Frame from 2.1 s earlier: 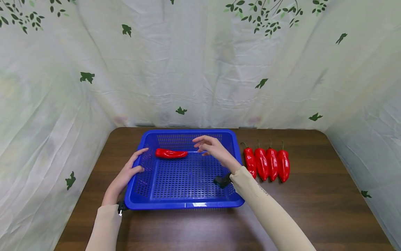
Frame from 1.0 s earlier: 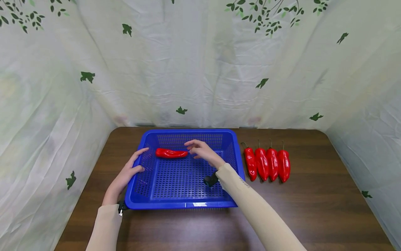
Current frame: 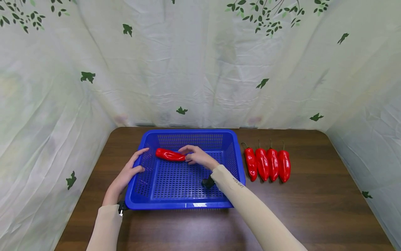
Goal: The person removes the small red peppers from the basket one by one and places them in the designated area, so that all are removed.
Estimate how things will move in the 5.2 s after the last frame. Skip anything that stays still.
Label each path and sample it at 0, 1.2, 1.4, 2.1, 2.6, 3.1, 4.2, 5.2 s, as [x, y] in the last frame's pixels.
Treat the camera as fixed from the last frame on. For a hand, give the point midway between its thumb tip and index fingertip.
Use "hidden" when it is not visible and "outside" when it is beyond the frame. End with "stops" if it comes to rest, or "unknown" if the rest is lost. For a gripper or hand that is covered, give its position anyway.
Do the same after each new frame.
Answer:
small red pepper: [171, 155] [180, 170] [180, 168] [180, 168] [180, 169] [179, 169] [178, 167] [191, 151]
right hand: [177, 155] [186, 163] [185, 161] [173, 162] [167, 164] [167, 169] [169, 162] [183, 145]

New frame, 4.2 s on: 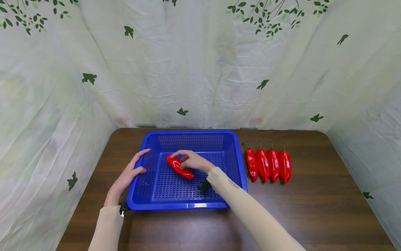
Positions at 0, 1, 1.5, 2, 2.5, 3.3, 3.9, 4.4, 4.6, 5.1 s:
small red pepper: [179, 167] [192, 152] [203, 148] [218, 144] [230, 145] [248, 148] [262, 148] [274, 149] [279, 149] [287, 151]
right hand: [170, 163] [183, 145] [195, 140] [211, 136] [223, 137] [241, 139] [257, 139] [268, 140] [272, 140] [282, 142]

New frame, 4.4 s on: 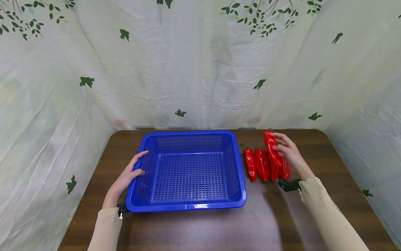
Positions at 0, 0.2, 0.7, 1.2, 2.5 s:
small red pepper: [272, 149] [276, 149] [285, 150] [292, 154] [295, 166]
right hand: [266, 139] [270, 140] [279, 141] [286, 145] [288, 157]

